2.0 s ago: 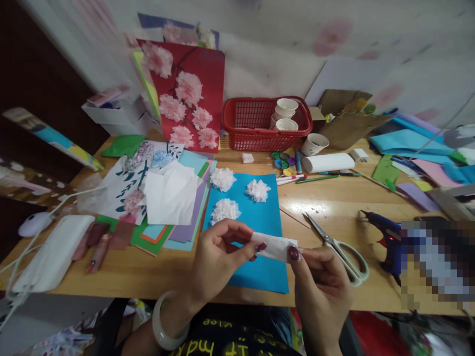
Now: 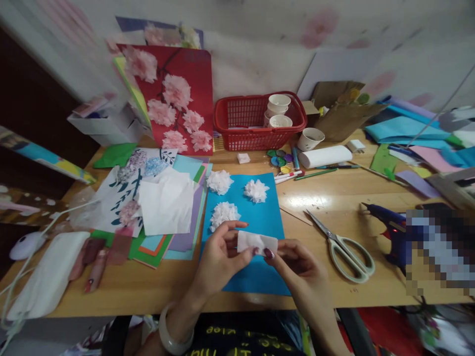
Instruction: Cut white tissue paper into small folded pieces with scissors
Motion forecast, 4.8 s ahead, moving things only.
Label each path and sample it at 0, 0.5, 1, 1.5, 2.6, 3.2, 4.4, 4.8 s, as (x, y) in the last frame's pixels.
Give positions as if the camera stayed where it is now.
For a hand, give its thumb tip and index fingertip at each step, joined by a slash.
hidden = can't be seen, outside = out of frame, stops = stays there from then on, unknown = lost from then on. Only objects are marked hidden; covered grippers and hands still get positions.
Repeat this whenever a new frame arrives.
folded white tissue piece: (258, 243) (254, 247) (256, 236) (245, 225) (236, 224) (239, 208) (253, 221) (252, 225)
white-handled scissors: (334, 239) (334, 239) (334, 239) (334, 239) (332, 240) (333, 263) hidden (287, 264)
left hand: (259, 250)/(248, 228) (258, 253)/(250, 228) (243, 229)/(236, 222) (254, 225)/(266, 242) (241, 223)/(240, 220) (241, 208)/(239, 210) (263, 225)/(265, 218) (261, 233)/(263, 225)
right hand: (268, 252)/(270, 250) (267, 246)/(264, 255) (270, 236)/(267, 241) (262, 232)/(257, 232) (343, 256)/(341, 247) (353, 276)/(323, 271) unknown

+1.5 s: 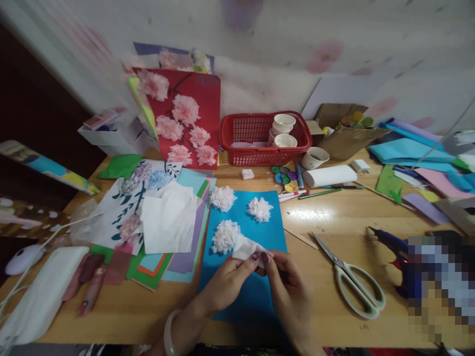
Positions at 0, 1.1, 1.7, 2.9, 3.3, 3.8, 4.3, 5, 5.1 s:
folded white tissue piece: (249, 249) (240, 248) (244, 232) (259, 250) (257, 254) (247, 251) stops
white-handled scissors: (340, 265) (339, 266) (344, 301) hidden (294, 302) (284, 306) (283, 301) (275, 296) (274, 295)
left hand: (259, 252)/(270, 270) (245, 249)/(244, 242) (246, 234)/(243, 234) (269, 257)/(271, 247) (267, 265)/(269, 255) (253, 262)/(257, 253) (252, 263)/(257, 253) (245, 244)/(247, 244) (246, 245)/(245, 246)
right hand: (266, 258)/(261, 257) (351, 285)/(347, 274) (366, 322)/(331, 306) unknown

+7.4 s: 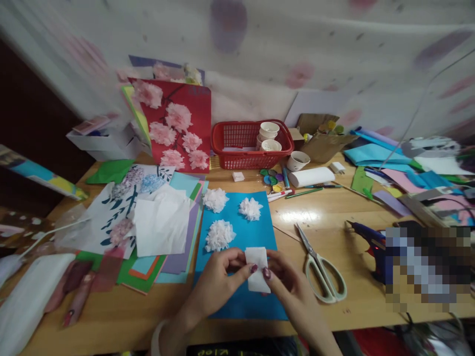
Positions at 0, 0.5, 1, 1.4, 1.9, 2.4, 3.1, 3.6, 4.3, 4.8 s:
folded white tissue piece: (258, 269) (250, 281) (245, 274) (243, 273) (244, 278) (252, 269) (251, 268) (255, 263) (269, 264) (279, 264)
left hand: (256, 265)/(253, 272) (244, 270)/(247, 267) (239, 265)/(240, 256) (240, 260)/(239, 257) (238, 275)/(241, 260) (247, 267)/(239, 247) (244, 260)/(237, 245) (278, 288)/(279, 287) (423, 328)/(468, 285) (288, 277)/(278, 253)
right hand: (264, 268)/(257, 255) (257, 273)/(253, 271) (259, 276)/(252, 279) (256, 276)/(247, 277) (248, 280)/(245, 274) (256, 272)/(260, 274) (257, 259)/(257, 273) (259, 264)/(266, 283) (284, 273)/(279, 261) (286, 268)/(282, 266)

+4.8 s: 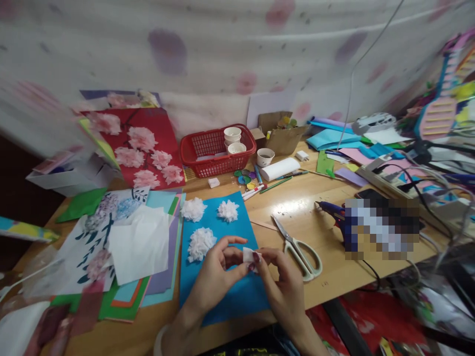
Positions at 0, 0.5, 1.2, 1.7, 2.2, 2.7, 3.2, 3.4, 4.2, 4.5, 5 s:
folded white tissue piece: (249, 256) (233, 244) (207, 237) (213, 233) (212, 234) (211, 235) (212, 236) stops
white-handled scissors: (290, 240) (290, 241) (245, 263) (235, 278) (238, 278) (240, 278) (242, 282) (241, 284) (241, 284) (238, 286) (242, 285)
left hand: (256, 266)/(249, 246) (235, 245)/(220, 251) (209, 242)/(196, 245) (209, 243)/(206, 242) (209, 243)/(204, 242) (208, 241)/(199, 242) (210, 243)/(201, 245) (210, 244)/(200, 246) stops
right hand: (256, 258)/(253, 257) (297, 253)/(300, 252) (264, 274)/(240, 297) (255, 292)/(227, 305) (258, 291)/(227, 299) (262, 297)/(230, 307) (266, 304)/(233, 301) (266, 307)/(235, 303) (264, 305)/(237, 307) (263, 308)/(238, 311) (268, 306)/(243, 306)

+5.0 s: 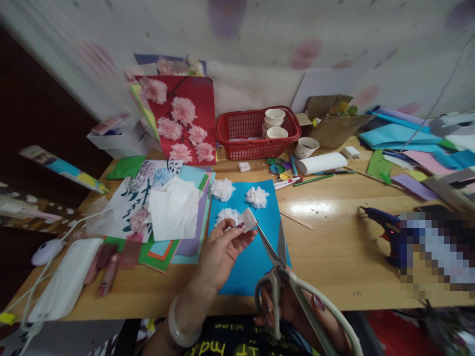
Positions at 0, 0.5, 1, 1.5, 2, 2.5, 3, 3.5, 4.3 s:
folded white tissue piece: (247, 221) (247, 221) (250, 221) (248, 215) (281, 246) (285, 254) (291, 252) (294, 261) (302, 268)
white-handled scissors: (283, 271) (284, 272) (285, 273) (291, 271) (336, 248) (339, 254) (337, 247) (341, 247) (334, 240)
left hand: (244, 226)/(232, 227) (246, 226)/(233, 228) (247, 227)/(234, 229) (245, 221)/(238, 214) (267, 252)/(277, 244) (265, 251)/(279, 250) (275, 260)/(283, 252) (280, 262)/(291, 255) (287, 271)/(295, 259)
right hand: (315, 299)/(278, 290) (317, 302)/(274, 289) (318, 302)/(277, 295) (333, 314)/(279, 283) (293, 249)/(309, 240) (291, 258)/(312, 244) (293, 252)/(310, 243) (306, 261)/(317, 246) (304, 262)/(313, 248)

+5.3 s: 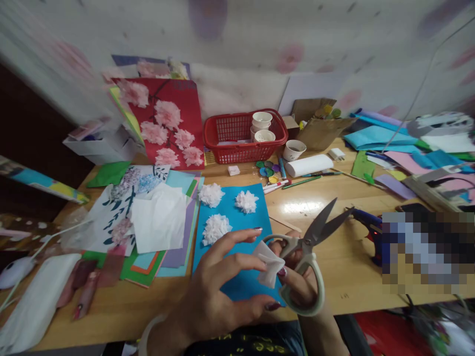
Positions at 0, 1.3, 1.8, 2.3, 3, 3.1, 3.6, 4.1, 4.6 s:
folded white tissue piece: (269, 264) (213, 218) (215, 218) (215, 218) (224, 226) (225, 226) (231, 233) (239, 241) (243, 247)
white-handled scissors: (305, 247) hidden (239, 273) (240, 275) (250, 271) (251, 271) (258, 274) stops
left hand: (275, 303)/(266, 268) (207, 217)/(207, 218) (206, 219)/(208, 219) (209, 219)/(208, 219) (218, 226)/(216, 228) (220, 227)/(217, 229) (232, 234)/(222, 221) (243, 251)/(233, 227) (235, 240)/(229, 240)

